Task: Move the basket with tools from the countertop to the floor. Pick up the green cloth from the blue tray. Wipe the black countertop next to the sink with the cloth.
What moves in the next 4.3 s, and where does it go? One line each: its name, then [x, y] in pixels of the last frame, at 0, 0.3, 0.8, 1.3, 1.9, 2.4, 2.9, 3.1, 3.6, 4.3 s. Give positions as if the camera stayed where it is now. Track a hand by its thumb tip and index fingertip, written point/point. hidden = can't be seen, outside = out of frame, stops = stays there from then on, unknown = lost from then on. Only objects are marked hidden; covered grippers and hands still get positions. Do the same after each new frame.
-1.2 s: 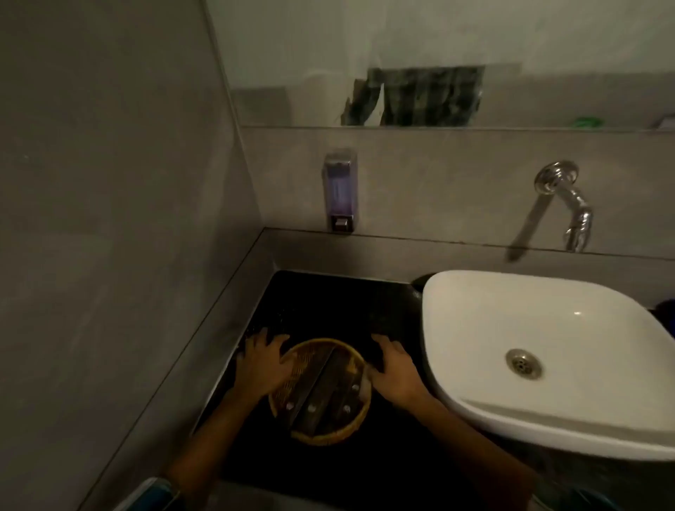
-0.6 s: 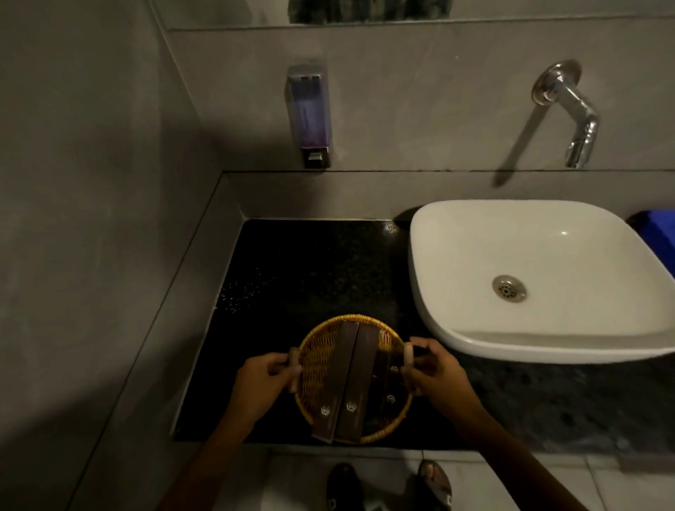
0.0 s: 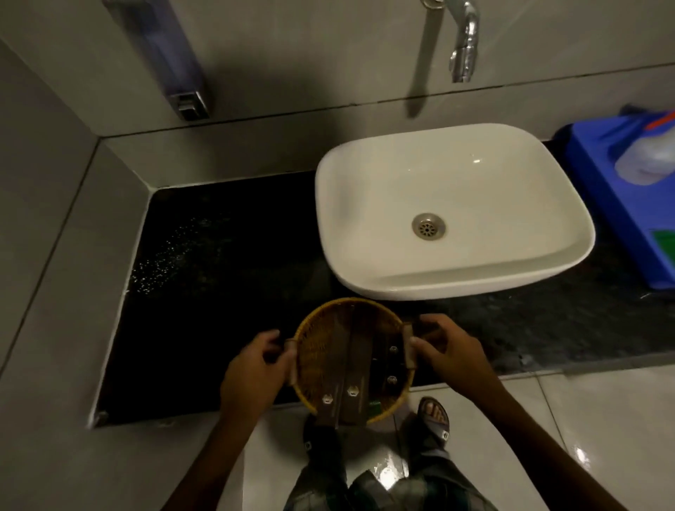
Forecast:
round wicker basket with dark boxes: [351, 361] [341, 350] stops
folded green cloth: [667, 245] [667, 245] outside [663, 256] [625, 213] [282, 245] [269, 262] [284, 235] [196, 254] [214, 201]
left hand: [292, 349]/[280, 332] [445, 255]/[444, 238] outside outside/[671, 258] [621, 199]/[619, 195] [262, 249]/[246, 239] [190, 335]/[170, 317] [193, 335]/[169, 318] stops
right hand: [414, 341]/[417, 323] [565, 278]/[565, 279] outside outside [674, 197]/[655, 188] [275, 247]/[277, 210] [248, 287]/[243, 264] [255, 248]/[259, 226] [174, 276]/[165, 256] [187, 216]/[182, 200]

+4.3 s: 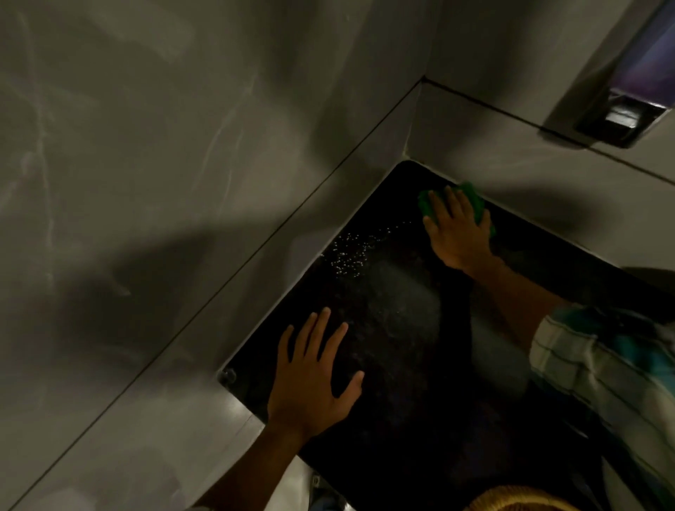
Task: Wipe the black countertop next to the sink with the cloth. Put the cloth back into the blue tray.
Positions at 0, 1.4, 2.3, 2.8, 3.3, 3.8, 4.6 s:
folded green cloth: [455, 211] [377, 249] [467, 394] [389, 444] [413, 416] [526, 470] outside
left hand: [359, 372]/[341, 324] [312, 356]/[298, 316] [303, 355]/[302, 321] [266, 414]/[260, 367] [380, 405]/[364, 372] [552, 476]/[550, 458] outside
right hand: [426, 216]/[431, 192] [343, 269]/[347, 243] [424, 371]/[457, 350] [357, 456]/[378, 415] [407, 433]/[441, 386] outside outside

